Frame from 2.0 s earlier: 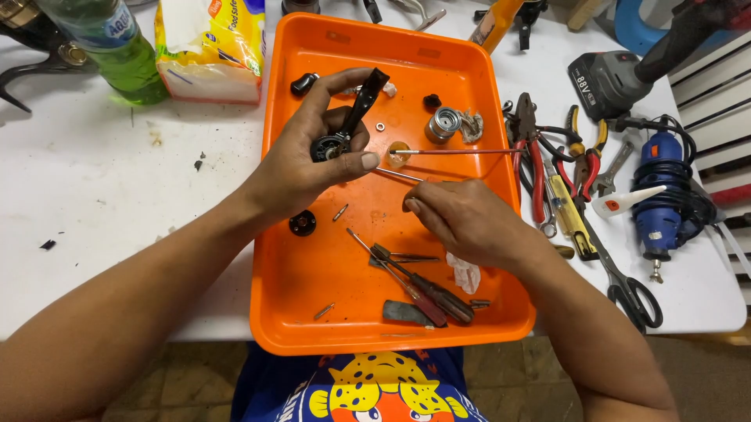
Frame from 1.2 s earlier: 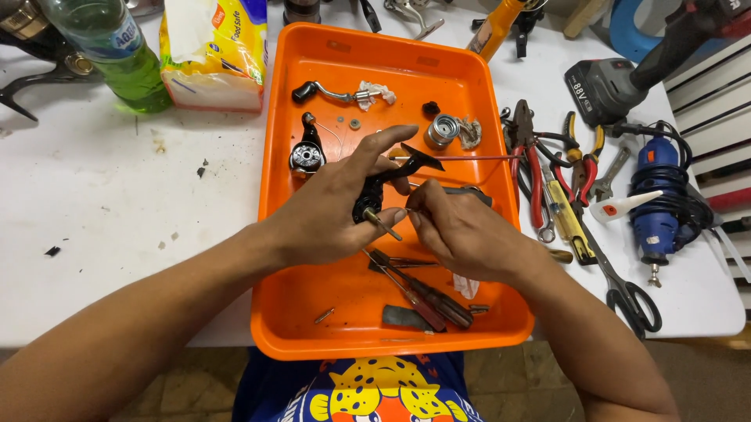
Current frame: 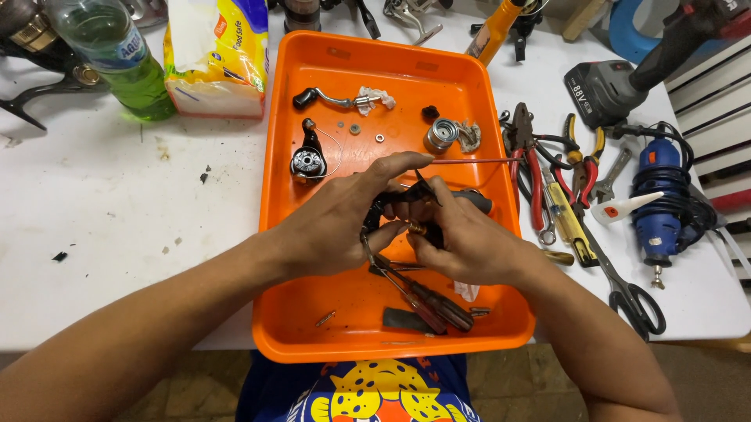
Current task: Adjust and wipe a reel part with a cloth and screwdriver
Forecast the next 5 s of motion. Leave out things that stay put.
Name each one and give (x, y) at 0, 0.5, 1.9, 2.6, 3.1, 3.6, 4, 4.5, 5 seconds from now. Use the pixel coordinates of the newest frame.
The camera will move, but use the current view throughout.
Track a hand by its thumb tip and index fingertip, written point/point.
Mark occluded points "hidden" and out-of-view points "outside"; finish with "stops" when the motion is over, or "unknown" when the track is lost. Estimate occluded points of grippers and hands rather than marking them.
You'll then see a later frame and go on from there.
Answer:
black fishing reel body: (378, 211) (375, 210) (363, 166) (363, 168) (363, 172) (363, 171) (362, 172) (361, 174) (366, 181)
black screwdriver with yellow collar: (425, 231) (423, 230) (490, 304) (488, 311) (480, 301) (499, 300) (515, 299) (532, 296) (460, 189)
crumpled white wiping tissue: (467, 290) (467, 290) (479, 269) (471, 270) (467, 263) (465, 265) (468, 282) (471, 301) (471, 301)
left hand: (402, 228)/(428, 158) (398, 224)/(423, 170) (387, 176)/(373, 118) (387, 178)/(375, 123) (388, 178)/(378, 127) (388, 181)/(381, 127) (388, 183)/(382, 134) (386, 184)/(383, 135) (393, 199)/(394, 132)
right hand: (410, 237)/(405, 212) (408, 238)/(395, 209) (507, 302)/(480, 296) (496, 311)/(501, 319) (476, 304)/(481, 299) (498, 309)/(488, 304) (523, 315)/(503, 312) (517, 311)/(514, 296) (434, 193)/(431, 187)

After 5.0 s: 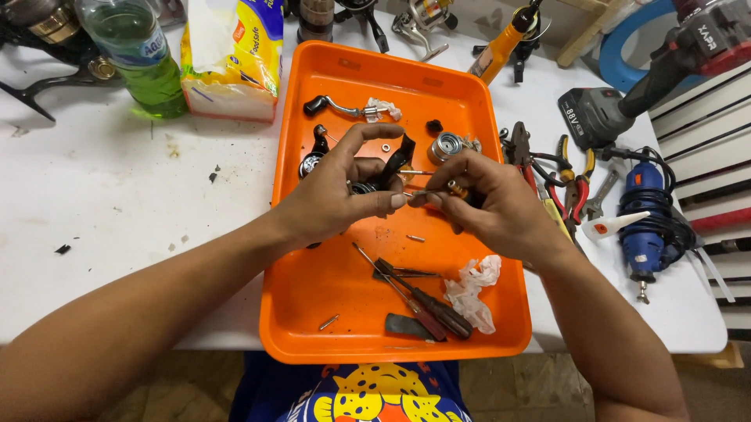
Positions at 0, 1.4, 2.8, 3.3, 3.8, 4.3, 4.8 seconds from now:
black fishing reel body: (375, 182) (367, 186) (369, 186) (369, 197) (368, 199) (371, 204) (375, 214)
black screwdriver with yellow collar: (464, 193) (441, 208) (436, 197) (425, 206) (422, 209) (420, 216) (425, 221)
left hand: (402, 199)/(403, 137) (394, 197)/(405, 136) (386, 213)/(387, 93) (392, 219)/(401, 101) (403, 208)/(405, 112) (402, 210)/(411, 128) (386, 222)/(418, 143)
right hand: (438, 196)/(435, 190) (418, 208)/(414, 198) (433, 209)/(421, 184) (424, 217)/(422, 203) (425, 218)/(419, 209) (421, 222)/(410, 222) (416, 232)/(405, 217)

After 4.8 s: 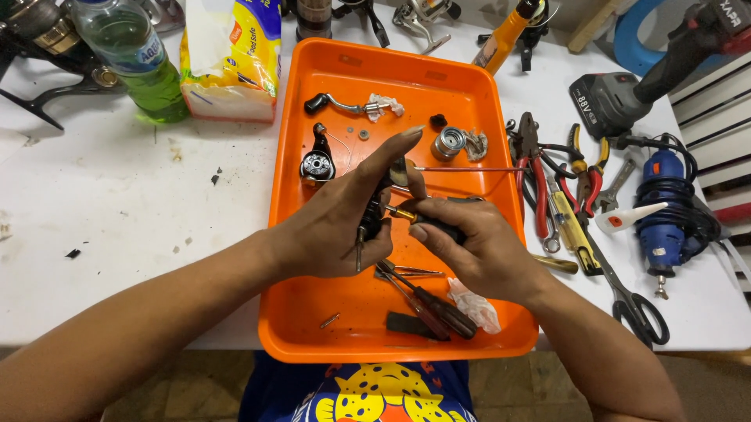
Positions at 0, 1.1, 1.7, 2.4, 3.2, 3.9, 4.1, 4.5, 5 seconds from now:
black fishing reel body: (371, 213) (359, 175) (368, 195) (369, 191) (364, 184) (359, 185) (357, 183) (368, 191) (352, 201)
black screwdriver with yellow collar: (425, 219) (432, 202) (423, 215) (418, 217) (416, 220) (410, 226) (415, 230) (424, 220) (456, 173)
left hand: (384, 221)/(411, 139) (366, 153)/(361, 86) (387, 179)/(398, 109) (392, 187)/(397, 110) (394, 191)/(391, 101) (382, 192)/(384, 97) (384, 188)/(383, 98) (398, 188)/(394, 113) (360, 139)/(419, 151)
right hand: (415, 230)/(404, 215) (433, 214)/(423, 186) (424, 228)/(419, 212) (420, 227)/(412, 214) (415, 231)/(406, 213) (411, 240)/(404, 211) (418, 227)/(400, 217) (416, 209)/(409, 213) (452, 185)/(451, 169)

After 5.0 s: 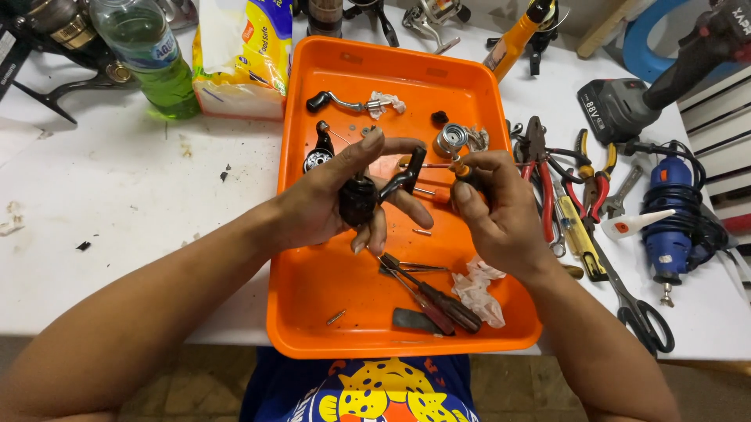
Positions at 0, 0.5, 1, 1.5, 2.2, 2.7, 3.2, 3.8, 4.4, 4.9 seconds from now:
black fishing reel body: (361, 199) (369, 218) (375, 228) (357, 182) (365, 182) (364, 179) (353, 171) (349, 165) (346, 155) (361, 180)
black screwdriver with yellow collar: (465, 173) (451, 192) (456, 180) (438, 206) (421, 222) (413, 225) (400, 216) (404, 211) (408, 205) (440, 188)
left hand: (371, 137)/(428, 151) (382, 142)/(419, 210) (404, 204)/(419, 212) (369, 138)/(397, 149) (399, 174)/(403, 172) (400, 193)/(395, 188) (387, 187)/(394, 184) (381, 187)/(383, 184) (376, 170)/(391, 136) (402, 216)/(407, 117)
right hand: (461, 185)/(460, 169) (429, 203)/(431, 196) (445, 192)/(443, 163) (440, 218)/(421, 201) (418, 228)/(414, 209) (415, 232)/(403, 213) (395, 225)/(383, 216) (403, 213)/(380, 189) (413, 201)/(379, 182) (441, 198)/(434, 173)

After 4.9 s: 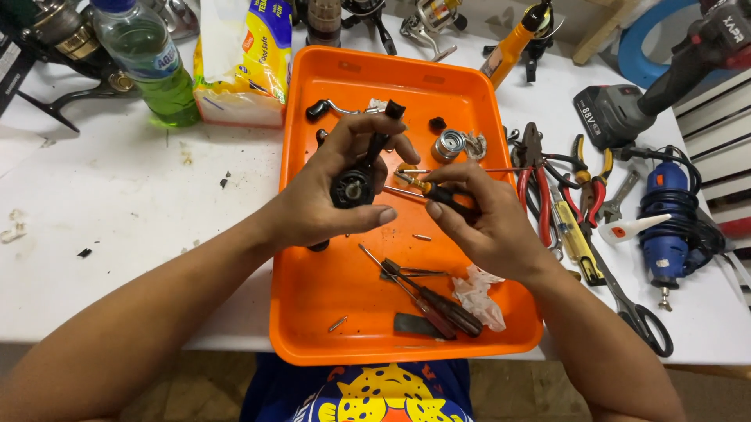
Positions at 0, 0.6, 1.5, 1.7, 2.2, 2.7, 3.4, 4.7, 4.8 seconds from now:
black fishing reel body: (354, 185) (367, 203) (369, 209) (370, 211) (368, 205) (343, 154) (353, 173) (363, 184) (367, 189)
black screwdriver with yellow collar: (434, 192) (427, 201) (429, 208) (428, 211) (441, 209) (449, 191) (412, 208) (431, 204) (428, 204)
left hand: (395, 220)/(399, 123) (411, 238)/(415, 155) (407, 232)/(418, 163) (405, 228)/(419, 167) (400, 217)/(411, 153) (345, 159)/(376, 108) (372, 169)/(395, 121) (362, 145)/(381, 175) (360, 138)/(388, 173)
right hand: (434, 203)/(428, 178) (432, 207)/(420, 206) (437, 207)/(414, 217) (438, 210)/(419, 218) (449, 195)/(417, 194) (444, 210)/(454, 178) (415, 225)/(415, 197) (432, 221)/(434, 194) (436, 219)/(429, 192)

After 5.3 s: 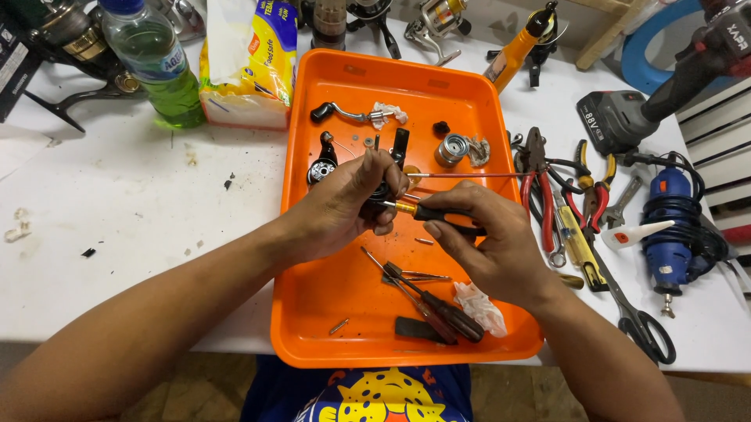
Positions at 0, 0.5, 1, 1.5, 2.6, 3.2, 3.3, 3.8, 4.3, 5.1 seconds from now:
black fishing reel body: (377, 197) (377, 196) (382, 202) (372, 194) (379, 196) (381, 203) (382, 204) (385, 213) (384, 213) (377, 199)
black screwdriver with yellow collar: (426, 213) (428, 217) (429, 224) (454, 198) (446, 201) stops
left hand: (373, 148)/(400, 183) (391, 163)/(397, 185) (384, 158)/(399, 194) (355, 136)/(402, 162) (420, 234)/(429, 146) (425, 231)/(440, 159) (423, 230)/(441, 163) (415, 239)/(432, 190) (409, 231)/(431, 193) (407, 222)/(422, 169)
right hand: (428, 224)/(421, 198) (436, 216)/(423, 204) (433, 221)/(423, 240) (465, 203)/(453, 183) (443, 213)/(435, 187) (441, 216)/(439, 190) (443, 217)/(440, 192) (446, 214)/(439, 206) (447, 211)/(439, 201) (444, 212)/(446, 193)

